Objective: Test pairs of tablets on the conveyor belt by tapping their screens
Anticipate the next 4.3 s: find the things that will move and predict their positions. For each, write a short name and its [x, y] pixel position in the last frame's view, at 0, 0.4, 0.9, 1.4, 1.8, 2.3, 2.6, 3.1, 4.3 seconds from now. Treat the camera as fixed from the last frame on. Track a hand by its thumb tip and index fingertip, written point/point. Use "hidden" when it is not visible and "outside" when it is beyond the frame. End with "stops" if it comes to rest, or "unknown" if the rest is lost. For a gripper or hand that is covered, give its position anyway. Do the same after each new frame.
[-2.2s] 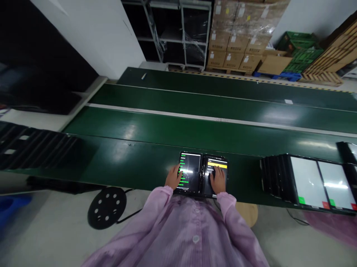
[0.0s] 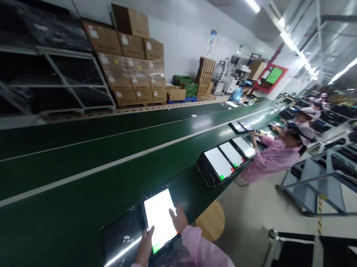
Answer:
black tablet: [161, 219] [163, 217] [173, 207] [192, 184] stops
black tablet: hidden hidden [155, 211] [155, 211] [160, 212] [160, 214] [160, 214] [164, 213] [163, 213]
right hand: [168, 213]/[171, 203] [166, 213]/[169, 201] [181, 199]/[184, 193] unknown

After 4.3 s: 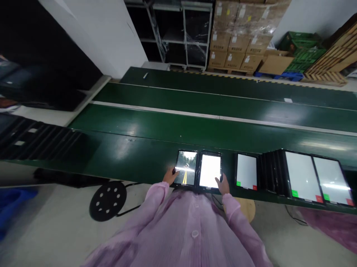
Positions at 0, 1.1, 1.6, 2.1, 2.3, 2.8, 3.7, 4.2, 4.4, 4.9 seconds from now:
left hand: [177, 171]/[176, 169] [178, 176]/[173, 177] [176, 177]/[174, 179] [191, 187]/[186, 192] [191, 187]/[188, 192] [187, 183]/[186, 188] [204, 178]/[202, 182] [210, 178]/[211, 180] [211, 177]/[211, 179] [205, 179]/[204, 182]
right hand: [217, 177]/[221, 173] [214, 181]/[221, 180] [214, 180]/[217, 178] [210, 182]/[210, 187] [210, 182]/[210, 186] [208, 183]/[207, 185] [215, 181]/[213, 183] stops

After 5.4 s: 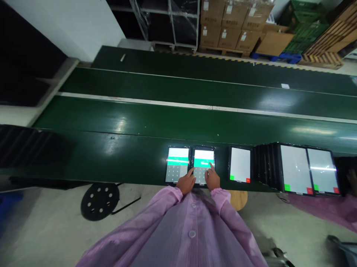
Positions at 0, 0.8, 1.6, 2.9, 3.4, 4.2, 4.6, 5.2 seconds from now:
left hand: [195, 178]/[193, 181] [197, 178]/[195, 179] [182, 171]/[181, 175] [176, 176]/[176, 179] [184, 171]/[183, 174] [182, 170]/[182, 174] [175, 173]/[174, 176] [173, 165]/[173, 168]
right hand: [207, 171]/[206, 175] [207, 171]/[206, 174] [206, 173]/[205, 178] [204, 177]/[203, 182] [205, 177]/[205, 181] [205, 177]/[204, 181] [196, 167]/[196, 169] [209, 173]/[207, 177]

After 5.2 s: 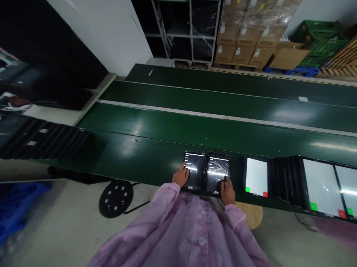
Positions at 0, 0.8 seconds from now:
left hand: [188, 170]/[187, 173] [179, 174]/[181, 173]
right hand: [223, 182]/[220, 186] [230, 186]/[230, 184]

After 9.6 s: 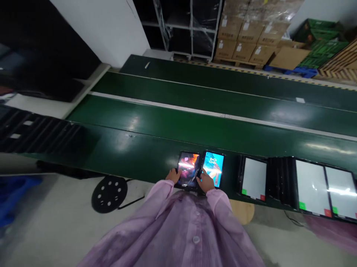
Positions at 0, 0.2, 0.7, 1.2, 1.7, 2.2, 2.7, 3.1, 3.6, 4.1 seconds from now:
left hand: [181, 169]/[177, 172] [178, 170]/[176, 171] [202, 182]/[203, 179] [187, 177]/[187, 173] [178, 184]/[174, 181] [178, 186]/[174, 178] stops
right hand: [198, 178]/[199, 180] [216, 180]/[216, 183] [219, 182]/[220, 178] [220, 184]/[220, 179] [202, 182]/[202, 184] [205, 183]/[204, 185] [211, 181]/[210, 184] [211, 181]/[210, 185] [212, 181]/[211, 184] [219, 186]/[223, 182]

